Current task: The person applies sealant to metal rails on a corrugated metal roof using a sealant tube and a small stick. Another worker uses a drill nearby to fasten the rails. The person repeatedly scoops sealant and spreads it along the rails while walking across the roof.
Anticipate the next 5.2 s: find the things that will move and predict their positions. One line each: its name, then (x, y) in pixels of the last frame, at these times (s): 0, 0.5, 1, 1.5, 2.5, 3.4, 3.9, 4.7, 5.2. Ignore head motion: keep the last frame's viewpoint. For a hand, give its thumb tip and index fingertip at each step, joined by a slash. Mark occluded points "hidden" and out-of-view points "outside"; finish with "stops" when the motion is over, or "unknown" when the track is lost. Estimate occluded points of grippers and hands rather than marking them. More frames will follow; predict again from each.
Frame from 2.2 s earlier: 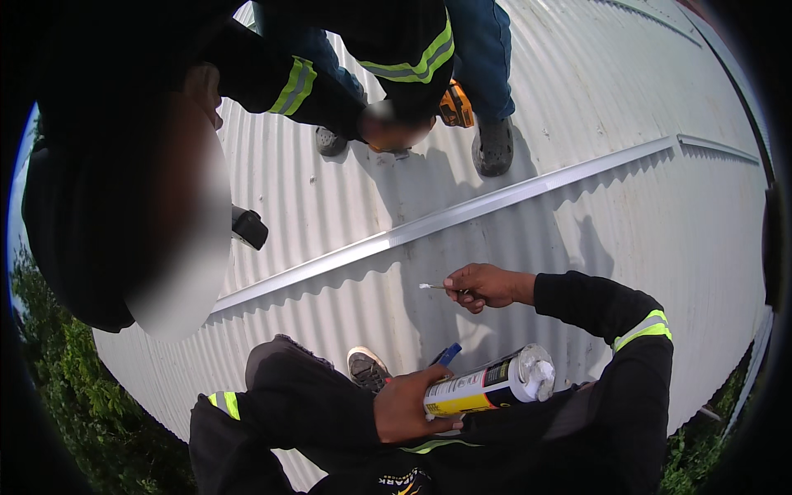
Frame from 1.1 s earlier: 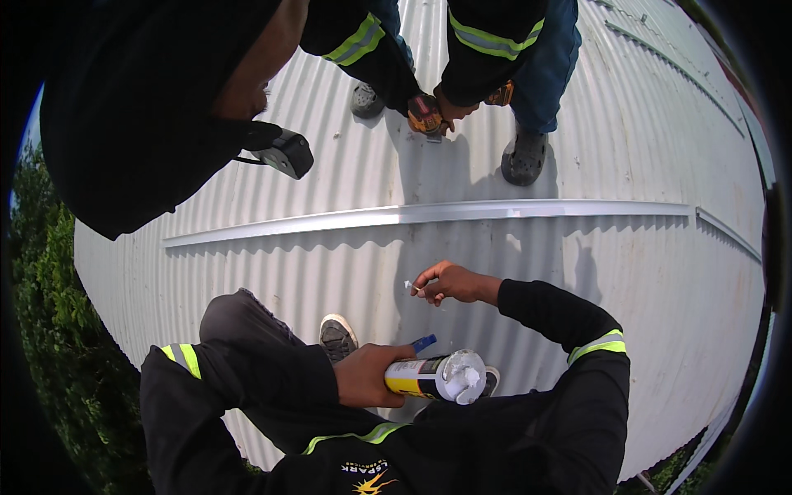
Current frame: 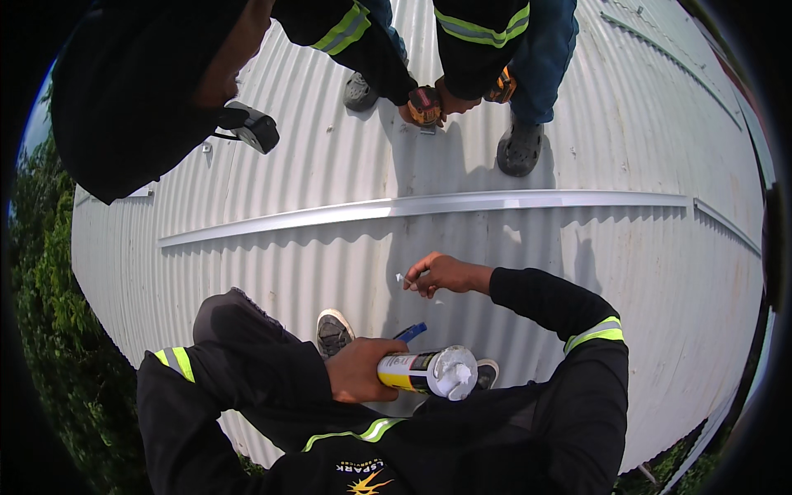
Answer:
sealant tube in blue caulking gun: (415, 372) (414, 373) (413, 372) (407, 364) (406, 346) (403, 344) (400, 345) stops
left hand: (396, 393)/(405, 366) (395, 395)/(404, 366) (394, 393)/(403, 364) (396, 389)/(407, 356) (399, 379)/(409, 338) (399, 378)/(404, 340) (397, 380)/(401, 340) (392, 380)/(392, 347) (396, 380)/(399, 342)

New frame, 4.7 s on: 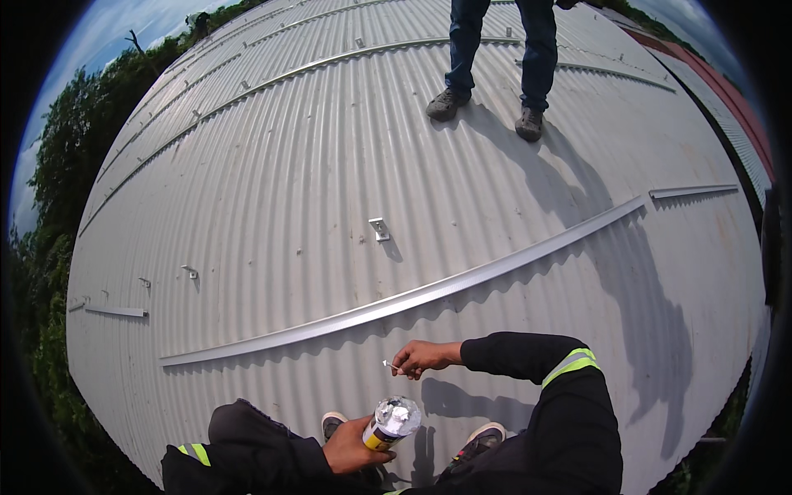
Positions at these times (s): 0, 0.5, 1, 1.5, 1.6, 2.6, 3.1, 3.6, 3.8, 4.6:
sealant tube in blue caulking gun: (386, 428) (390, 428) (392, 428) (391, 428) (392, 428) (381, 433) (336, 430) (346, 433) (360, 438) (346, 434)
small applicator stick: (394, 366) (396, 367) (397, 366) (397, 366) (398, 366) (392, 366) (376, 362) (415, 278) (473, 241) (484, 267)
long aluminum rail: (415, 297) (415, 297) (415, 297) (415, 297) (415, 297) (415, 297) (415, 297) (415, 297) (429, 290) (460, 304)
left hand: (393, 458)/(389, 431) (396, 457)/(393, 425) (396, 457)/(394, 425) (396, 457)/(393, 424) (396, 457)/(393, 425) (388, 462)/(386, 436) (354, 460)/(366, 449) (363, 462)/(369, 442) (375, 468)/(378, 448) (359, 470)/(371, 455)
right hand: (397, 374)/(395, 375) (401, 373)/(396, 375) (402, 372)/(398, 374) (402, 371)/(399, 373) (402, 371)/(398, 373) (396, 373)/(395, 374) (384, 372)/(379, 371) (423, 284)/(421, 283) (479, 245)/(479, 243) (494, 278)/(492, 272)

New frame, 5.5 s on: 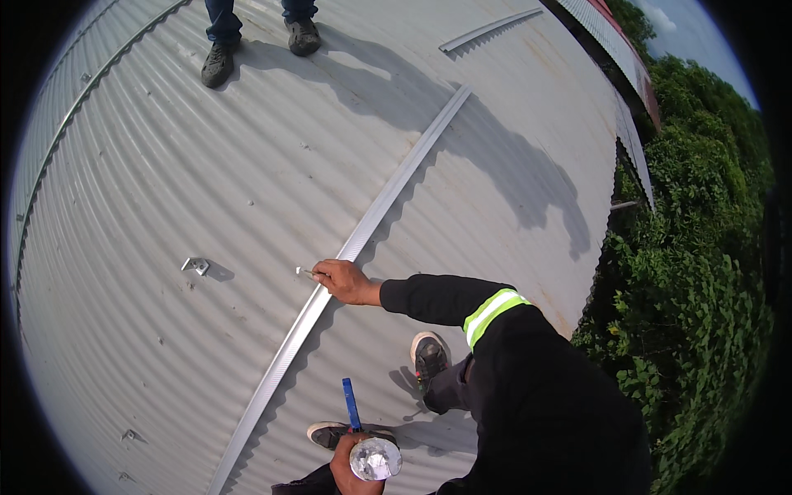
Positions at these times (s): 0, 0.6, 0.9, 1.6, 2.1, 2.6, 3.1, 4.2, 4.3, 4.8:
sealant tube in blue caulking gun: (370, 455) (304, 472) (211, 452) (381, 318) (548, 142) (548, 124) (569, 161) (519, 51) (509, 34) outside
small applicator stick: (308, 272) (572, 395) (574, 406) (637, 303) (675, 184) (649, 186) (639, 115) (640, 143) (635, 149) (631, 178)
long aluminum rail: (324, 295) (340, 257) stops
left hand: (374, 454)/(369, 441) (342, 472)/(324, 456) (253, 482)/(221, 452) (429, 367)/(376, 357) (581, 171)/(536, 152) (581, 151)/(541, 139) (597, 174)/(579, 186) (552, 76)/(523, 70) (543, 61)/(515, 55) outside
right hand: (317, 275)/(318, 274) (568, 403)/(566, 406) (575, 417)/(567, 419) (638, 310)/(631, 313) (675, 189)/(671, 193) (649, 188)/(647, 191) (641, 119)/(640, 121) (639, 142)/(637, 145) (637, 151)/(634, 154) (632, 181)/(629, 181)

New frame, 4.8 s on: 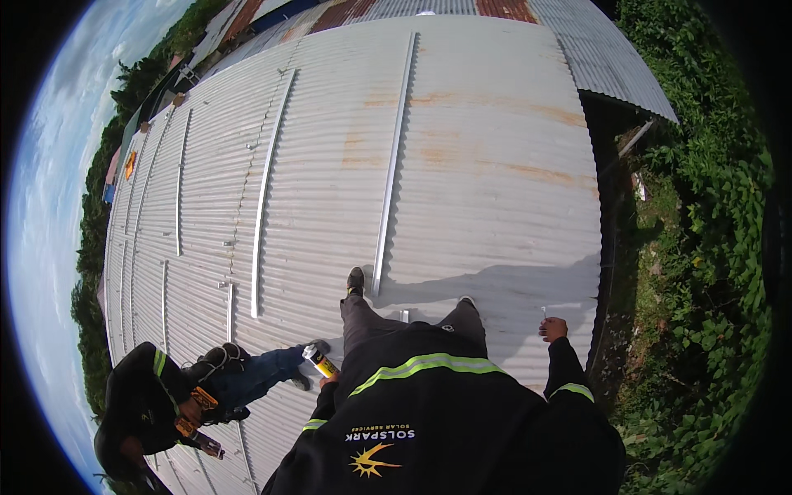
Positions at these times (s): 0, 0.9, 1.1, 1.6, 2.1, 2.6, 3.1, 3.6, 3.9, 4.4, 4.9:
sealant tube in blue caulking gun: (323, 364) (313, 332) (323, 360) (352, 387) (387, 422) (405, 394) (409, 417) (406, 434) (411, 409) (416, 401) (415, 416)
small applicator stick: (544, 314) (549, 331) (550, 335) (532, 303) (524, 281) (555, 318) (505, 342) (556, 355) (528, 357) (533, 337) (502, 321)
left hand: (340, 366)/(334, 368) (332, 341)/(320, 342) (344, 368)/(333, 369) (368, 388)/(361, 390) (403, 424)/(396, 428) (417, 403)/(405, 396) (422, 427)/(414, 424) (419, 444)/(410, 439) (422, 421)/(409, 413) (428, 414)/(415, 407) (429, 425)/(417, 422)
right hand: (542, 322)/(540, 322) (544, 358)/(542, 358) (547, 342)/(545, 342) (531, 310)/(530, 311) (525, 289)/(526, 291) (554, 328)/(555, 328) (506, 350)/(508, 351) (557, 362)/(556, 365) (530, 362)/(530, 364) (536, 347)/(537, 348) (504, 327)/(505, 328)

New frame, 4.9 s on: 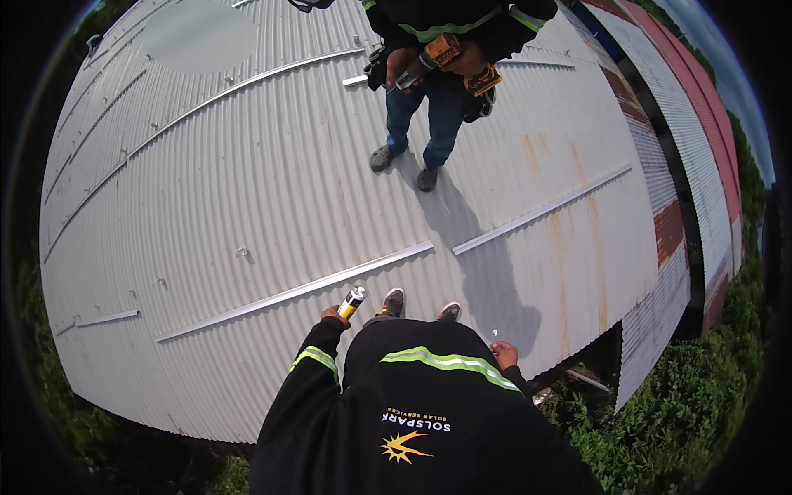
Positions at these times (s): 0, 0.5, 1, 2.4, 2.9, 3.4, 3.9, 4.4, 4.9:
sealant tube in blue caulking gun: (349, 306) (353, 312) (362, 301) (360, 308) (381, 301) (414, 318) (418, 331) stops
small applicator stick: (496, 339) (502, 339) hidden (496, 335) (472, 307) (479, 333) (485, 336) (485, 333) (482, 324)
left hand: (350, 326)/(341, 310) (356, 333)/(346, 318) (361, 320)/(351, 304) (359, 327)/(349, 310) (379, 311)/(375, 297) (418, 322)/(412, 305) (410, 329)/(409, 314) (405, 329)/(402, 316) (404, 326)/(400, 313)
right hand: (492, 343)/(490, 345) (501, 345)/(497, 347) (499, 346)/(496, 347) (491, 343)/(489, 343) (479, 313)/(473, 312) (491, 338)/(490, 341) (494, 337)/(498, 343) (497, 336)/(501, 337) (492, 322)/(494, 319)

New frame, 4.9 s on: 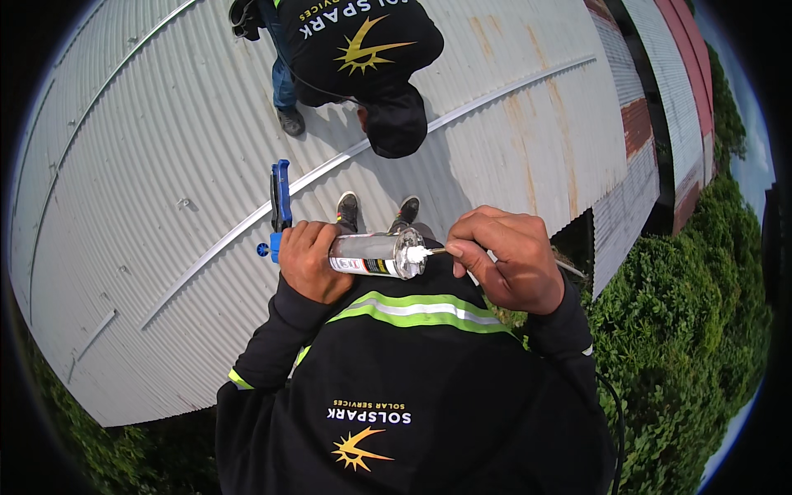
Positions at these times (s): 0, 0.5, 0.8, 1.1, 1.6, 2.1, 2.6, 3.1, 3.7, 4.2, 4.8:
sealant tube in blue caulking gun: (359, 252) (355, 248) (357, 250) (358, 255) (356, 260) (354, 256) (358, 254) (359, 257) (350, 258) (358, 267) (402, 269)
small applicator stick: (439, 250) (445, 248) (445, 249) (442, 259) (431, 258) (428, 252) (435, 256) (436, 254) (429, 256) (475, 251) (470, 240)
left hand: (346, 253)/(337, 239) (343, 247)/(335, 232) (349, 248)/(338, 233) (355, 250)/(343, 236) (350, 256)/(344, 242) (348, 255)/(340, 240) (349, 252)/(340, 235) (350, 251)/(341, 238) (346, 253)/(337, 237) (363, 266)/(364, 250) (403, 270)/(410, 259)
right hand: (453, 245)/(455, 242) (464, 230)/(452, 243) (458, 252)/(452, 244) (451, 264)/(442, 253) (440, 259)/(438, 248) (434, 254)/(438, 241) (439, 256)/(442, 249) (443, 256)/(442, 246) (435, 257)/(435, 244) (478, 254)/(473, 251) (469, 241)/(466, 239)

